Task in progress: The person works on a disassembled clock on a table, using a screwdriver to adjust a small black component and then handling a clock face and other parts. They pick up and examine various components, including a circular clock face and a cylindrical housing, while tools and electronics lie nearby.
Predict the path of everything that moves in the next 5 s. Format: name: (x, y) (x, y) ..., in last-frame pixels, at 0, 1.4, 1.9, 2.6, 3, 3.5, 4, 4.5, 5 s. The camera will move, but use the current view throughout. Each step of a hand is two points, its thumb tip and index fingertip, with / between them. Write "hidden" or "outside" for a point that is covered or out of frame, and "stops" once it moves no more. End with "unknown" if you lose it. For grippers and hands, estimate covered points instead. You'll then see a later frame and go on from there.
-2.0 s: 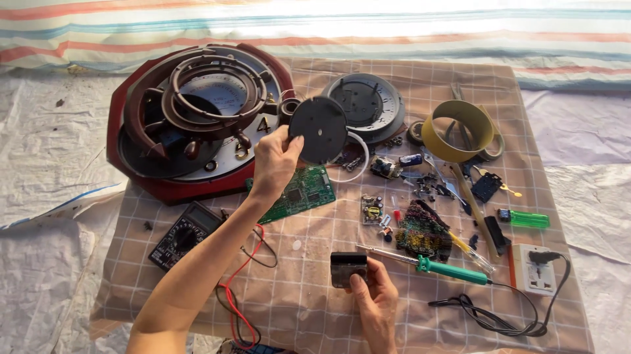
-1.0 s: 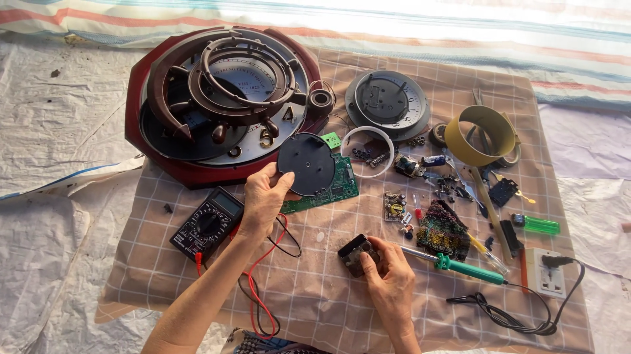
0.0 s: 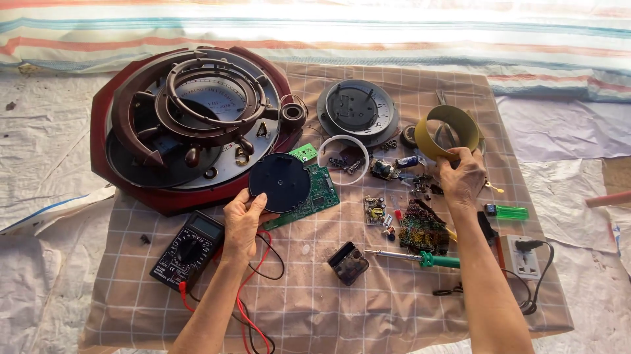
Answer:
white cartoon clock face with black back: (279, 183) (249, 173) (250, 172) (254, 175) (253, 176) (325, 242) (358, 251) (364, 261) (367, 270)
olive-yellow cylindrical housing: (448, 134) (336, 202) (337, 209) (321, 211) stops
left hand: (263, 195)/(265, 189) (236, 194)/(237, 188) (237, 193)/(237, 189) (245, 198)/(239, 190) (245, 198)/(242, 192) (307, 246)/(301, 253) (304, 256)/(313, 237) (334, 257)/(330, 248) (339, 256)/(338, 240)
right hand: (440, 158)/(450, 154) (355, 228)/(356, 219) (353, 235)/(354, 226) (366, 216)/(358, 207) (369, 218)/(366, 206) (361, 250)/(347, 232) (383, 267)/(379, 251) (389, 275)/(383, 261) (398, 268)/(387, 264)

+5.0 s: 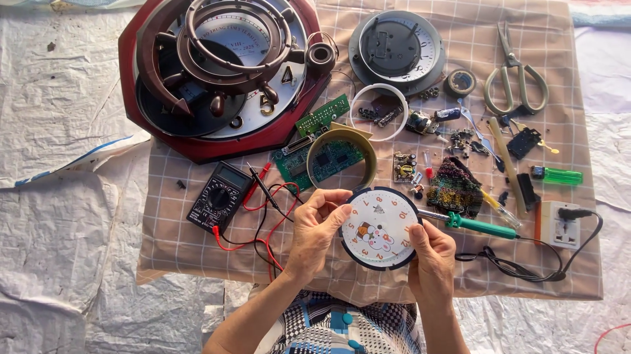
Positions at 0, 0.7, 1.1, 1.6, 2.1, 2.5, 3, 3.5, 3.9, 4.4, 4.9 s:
white cartoon clock face with black back: (380, 228) (384, 220) (400, 215) (452, 211) (443, 211) (417, 220) (384, 235) (375, 238) (354, 232) (291, 210) (283, 209)
clear round clock cover: hidden (294, 163) (262, 147) (265, 133) (261, 138) (267, 135) stops
left hand: (350, 212)/(351, 195) (285, 182)/(283, 172) (243, 162)/(236, 156) (249, 144)/(237, 140) (254, 148)/(231, 133) (262, 153)/(237, 135) (361, 239)/(365, 210) (355, 239)/(361, 227) (342, 237)/(347, 221) (274, 220)/(275, 208) (265, 220)/(268, 205)
right hand: (415, 229)/(404, 223) (432, 223)/(410, 225) (447, 224)/(426, 220) (488, 233)/(473, 218) (476, 233)/(461, 223) (449, 237)/(432, 236) (416, 244)/(401, 241) (409, 241)/(391, 240) (403, 245)/(386, 232) (537, 224)/(540, 216) (601, 187)/(609, 181)

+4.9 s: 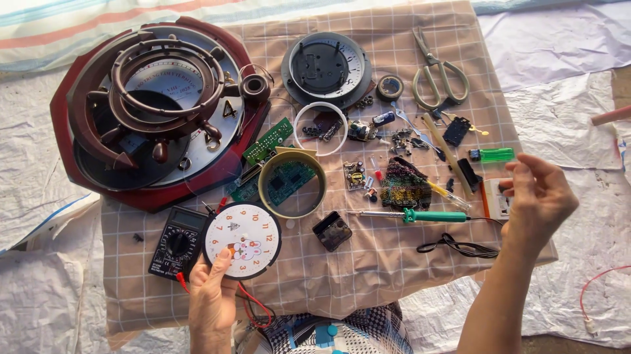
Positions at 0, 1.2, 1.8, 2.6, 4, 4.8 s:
short gold clock hand: (472, 129) (466, 123) (460, 120) hidden (471, 124) (464, 117)
dark multicolored scouring cloth: (405, 185) (405, 185) (405, 185) (405, 185) (418, 183) (419, 185)
right hand: (520, 164)/(524, 158) (493, 120)/(486, 118) (475, 132)/(474, 125) (451, 116)/(453, 118) (428, 171)/(433, 168) (469, 126)/(471, 117)

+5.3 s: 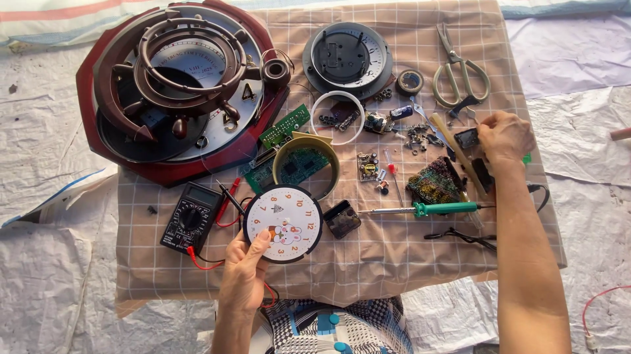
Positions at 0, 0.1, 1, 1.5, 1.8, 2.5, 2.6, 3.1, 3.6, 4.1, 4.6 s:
white cartoon clock face with black back: (282, 224) (282, 226) (265, 230) (266, 233) (264, 233) (251, 235) (247, 236) (241, 238) (239, 241) stops
short gold clock hand: (474, 119) (474, 120) (483, 138) stops
gray round clock dial assembly: (348, 61) (348, 61) (348, 61) (348, 61) (348, 61) (348, 61) (348, 61) (349, 71) (361, 42) (330, 62) (330, 62)
left hand: (265, 237)/(267, 220) (264, 239)/(265, 224) (248, 246)/(249, 230) (250, 249)/(252, 233) (249, 248)/(251, 232) (233, 251)/(234, 235) (229, 252)/(231, 237) (222, 256)/(224, 247) (223, 257)/(227, 247) (217, 260)/(219, 247) (219, 259)/(222, 245)
right hand: (484, 126)/(487, 128) (483, 121)/(487, 121) (482, 142)/(493, 142) (463, 126)/(463, 125) (471, 129)/(472, 131) (399, 90)/(400, 90) (386, 82)/(396, 83) (384, 86)/(389, 86) (399, 58)/(403, 59) (359, 78)/(366, 84) (373, 79)/(381, 94)

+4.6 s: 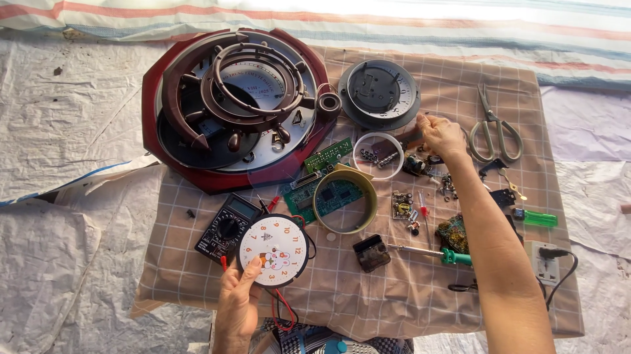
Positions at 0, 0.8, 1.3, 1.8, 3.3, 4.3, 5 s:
white cartoon clock face with black back: (272, 251) (281, 250) (286, 250) (287, 249) (290, 250) (293, 252) (302, 253)
long gold clock hand: hidden hidden hidden hidden (452, 173) hidden (477, 194)
white plastic ring: (379, 156) (393, 149) (428, 131) (438, 127) stops
left hand: (255, 265)/(256, 251) (267, 265)/(269, 251) (269, 265)/(270, 252) (270, 265)/(269, 251) (274, 264)/(274, 252) (276, 265)/(276, 255) (287, 267)/(289, 253)
right hand: (418, 113)/(420, 128) (418, 148)/(416, 149) (448, 139)/(447, 152) (452, 172)/(457, 165) (461, 177)/(457, 171) (477, 193)/(479, 193) (483, 211)/(489, 210)

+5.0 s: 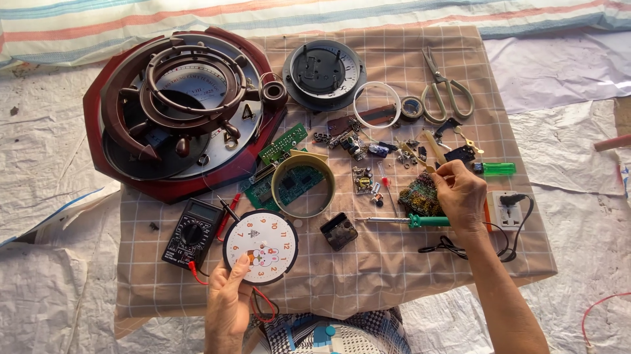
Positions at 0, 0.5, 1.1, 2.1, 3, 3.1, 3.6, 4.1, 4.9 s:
white cartoon clock face with black back: (260, 247) (264, 246) (267, 258) (267, 280) (282, 240) (286, 232) (285, 212) stops
olive-yellow cylindrical housing: (303, 185) (303, 185) (303, 185) (378, 137) (308, 142) stops
dark multicolored scouring cloth: (421, 196) (421, 196) (421, 196) (421, 196) (421, 196) (421, 196) (421, 196) (434, 186) (491, 125)
left hand: (245, 262)/(248, 249) (246, 263)/(247, 252) (251, 272)/(254, 259) (254, 292)/(260, 280) (269, 252)/(273, 235) (272, 244)/(273, 230) (273, 223)/(271, 212) (274, 226)/(274, 217) (276, 226)/(273, 217)
right hand: (434, 175)/(439, 173) (471, 142)/(479, 136) (362, 165)/(365, 145) (406, 140)/(408, 133) (388, 126)/(390, 112) (459, 138)/(457, 126) (471, 195)/(471, 193) (451, 182)/(455, 182) (537, 119)/(545, 122)

